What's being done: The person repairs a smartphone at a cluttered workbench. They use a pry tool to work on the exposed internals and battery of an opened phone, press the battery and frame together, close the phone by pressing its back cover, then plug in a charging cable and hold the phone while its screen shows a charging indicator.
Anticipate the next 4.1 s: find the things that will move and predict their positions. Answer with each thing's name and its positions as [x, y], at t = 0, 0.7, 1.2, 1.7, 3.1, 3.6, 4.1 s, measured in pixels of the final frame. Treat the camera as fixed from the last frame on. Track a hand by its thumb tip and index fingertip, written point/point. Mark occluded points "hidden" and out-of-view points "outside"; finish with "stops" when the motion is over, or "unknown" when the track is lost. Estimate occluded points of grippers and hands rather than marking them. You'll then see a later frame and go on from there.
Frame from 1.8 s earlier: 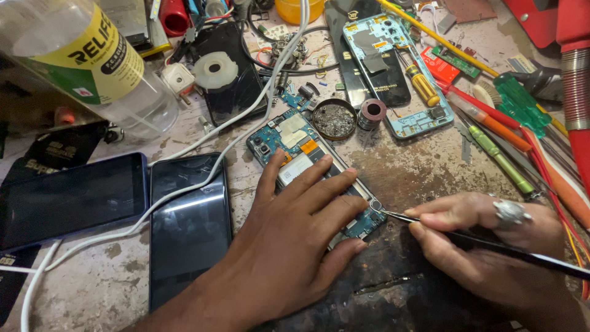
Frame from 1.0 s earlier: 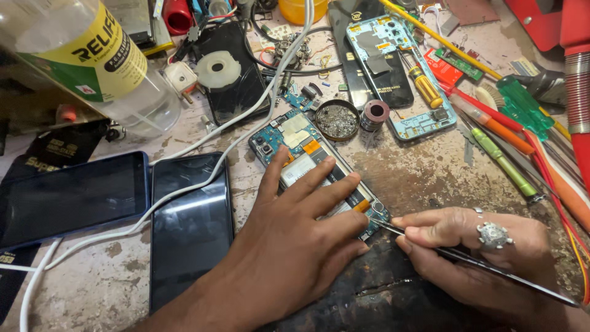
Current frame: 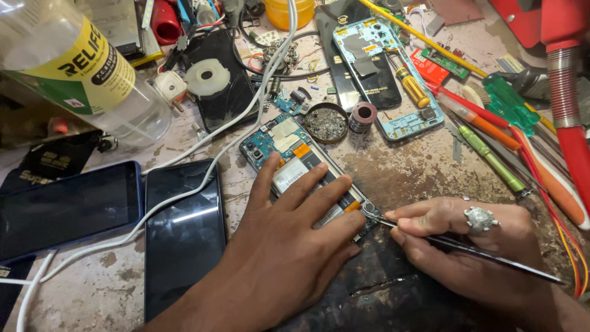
opened smartphone with exposed battery: [309, 181] [310, 182] [310, 181] [309, 182] [313, 190] [315, 186] [324, 199]
black metal tweezers: [466, 248] [486, 247] [484, 249] [483, 251] [490, 250] [418, 237] [427, 249]
left hand: [354, 254]/[360, 218] [352, 250]/[364, 214] [354, 251]/[365, 213] [347, 259]/[367, 215] [268, 177]/[296, 146] [325, 247]/[332, 174] [348, 248]/[348, 192]
right hand: [405, 241]/[404, 226] [412, 231]/[419, 222] [410, 236]/[414, 223] [411, 238]/[417, 230] [448, 239]/[436, 212] [370, 239]/[382, 191] [409, 233]/[397, 223]

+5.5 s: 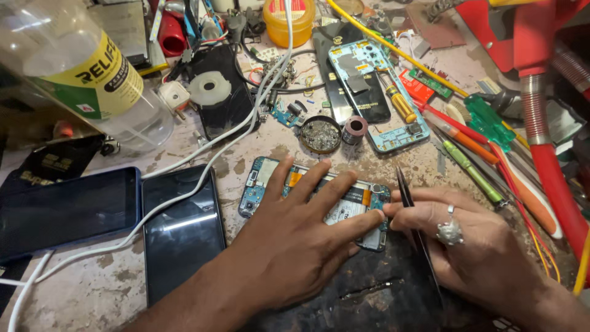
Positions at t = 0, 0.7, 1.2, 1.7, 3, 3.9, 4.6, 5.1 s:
opened smartphone with exposed battery: [315, 204] [313, 211] [317, 208] [315, 213] [323, 218] [323, 211] [324, 206] [335, 212]
black metal tweezers: [419, 238] [443, 208] [399, 176] stops
left hand: [355, 249]/[384, 211] [253, 190]/[265, 161] [251, 205]/[266, 191] [274, 228]/[277, 199] [267, 214]/[276, 205] [273, 222]/[292, 210] [268, 232]/[283, 219] [284, 222]/[304, 185]
right hand: [417, 226]/[399, 211] [442, 181]/[417, 171] [367, 253]/[377, 207] [315, 222]/[300, 205] [332, 193]/[312, 181] [349, 203]/[325, 195] [334, 261]/[305, 230] [426, 215]/[414, 187]

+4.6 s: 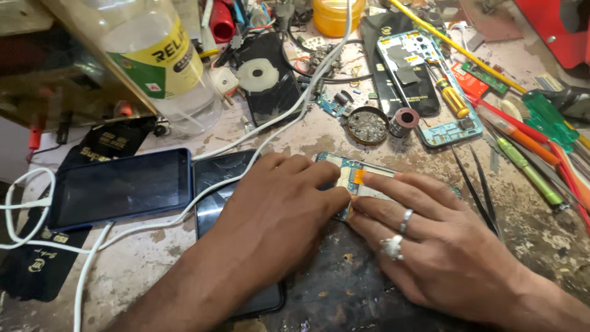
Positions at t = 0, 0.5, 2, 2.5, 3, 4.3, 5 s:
opened smartphone with exposed battery: [380, 196] [392, 202] [391, 205] [391, 205] [381, 202] [374, 200] [372, 199]
light blue phone back frame: [429, 89] [429, 89] [530, 67] [408, 180] [379, 193] [374, 199] [372, 197]
left hand: [319, 218]/[335, 207] [335, 209]/[358, 173] [338, 151]/[318, 92] [339, 165]/[339, 130] [323, 170]/[314, 135] [344, 241]/[347, 150] [341, 243]/[346, 153]
right hand: [384, 252]/[358, 218] [484, 212]/[474, 182] outside [462, 205]/[505, 144] [390, 243]/[392, 178] [367, 254]/[358, 207] [366, 249]/[357, 208]

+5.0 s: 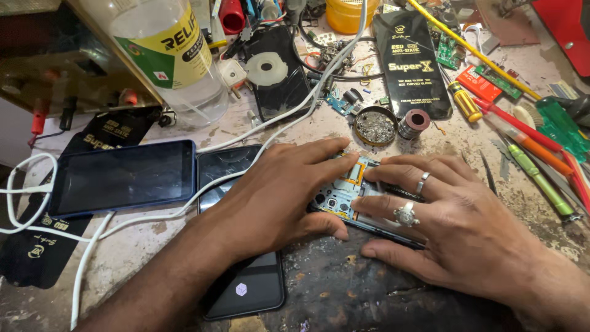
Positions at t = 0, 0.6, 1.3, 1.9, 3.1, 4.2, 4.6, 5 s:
opened smartphone with exposed battery: [380, 201] [395, 204] [392, 206] [383, 202] stops
black metal tweezers: [488, 173] [489, 196] [479, 228] [464, 189] [442, 184] [443, 183] [444, 186] [443, 190]
light blue phone back frame: [380, 199] [395, 204] [392, 206] [383, 202] stops
left hand: [346, 244]/[355, 153] [344, 236]/[356, 154] [344, 238]/[361, 167] [343, 239]/[363, 168] [342, 238]/[360, 171] [342, 238]/[360, 170] [343, 239]/[363, 169] [341, 239]/[359, 172]
right hand: [371, 252]/[364, 209] [489, 202]/[497, 182] [506, 209]/[476, 177] [409, 198]/[407, 180] [400, 202]/[394, 189] [400, 200]/[392, 187] [399, 203]/[394, 190] [395, 206]/[391, 194]

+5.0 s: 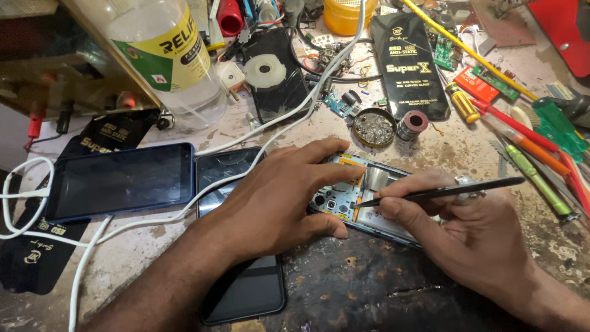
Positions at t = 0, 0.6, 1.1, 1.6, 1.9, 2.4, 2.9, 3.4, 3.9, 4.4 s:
opened smartphone with exposed battery: [383, 203] [384, 204] [384, 204] [392, 206] [393, 206] [396, 206] [401, 207] [400, 209] stops
black metal tweezers: [442, 192] [442, 189] [442, 196] [536, 158] [500, 173] [500, 158] stops
light blue phone back frame: [383, 203] [384, 204] [384, 204] [392, 206] [393, 206] [396, 206] [401, 207] [400, 209] stops
left hand: [341, 241]/[359, 174] [342, 242]/[359, 174] [342, 242]/[359, 174] [342, 239]/[363, 168] [352, 241]/[357, 150] [359, 240]/[362, 154] [358, 240]/[365, 157] [357, 243]/[364, 159] [358, 242]/[363, 157] [356, 249]/[366, 158]
right hand: [395, 208]/[391, 196] [398, 208]/[393, 199] [398, 212]/[395, 202] [481, 161]/[471, 156] [505, 198]/[507, 163] [440, 270]/[460, 189] [459, 271]/[457, 206] [466, 252]/[471, 233] [470, 216]/[482, 178] [446, 267]/[446, 177]

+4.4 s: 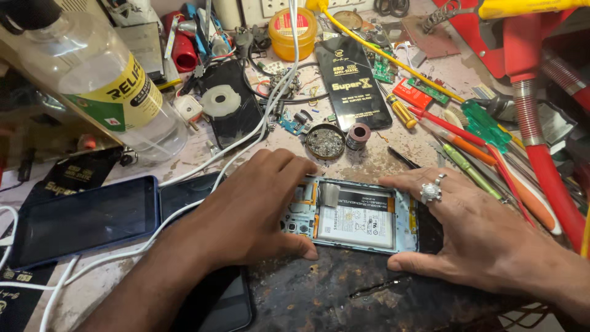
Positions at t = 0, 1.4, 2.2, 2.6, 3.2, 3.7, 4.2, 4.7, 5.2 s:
opened smartphone with exposed battery: [348, 215] [358, 195] [373, 204] [370, 203] [309, 166] [377, 207] [399, 240] [396, 232] [397, 234]
light blue phone back frame: [348, 215] [358, 185] [373, 207] [370, 203] [307, 160] [383, 213] [402, 250] [400, 244] [402, 245]
left hand: [312, 256]/[312, 171] [313, 205]/[318, 180] [315, 229]/[325, 197] [316, 222]/[325, 192] [279, 148]/[280, 136] [333, 230]/[359, 190] [343, 259]/[380, 222] [379, 288]/[385, 213] [374, 276]/[379, 225]
right hand: [399, 262]/[391, 179] [412, 204]/[418, 176] [439, 206]/[428, 186] [441, 206]/[431, 187] [377, 210]/[377, 212] [422, 217]/[423, 176] [434, 251]/[438, 220] [438, 240]/[439, 215] [434, 242]/[433, 216]

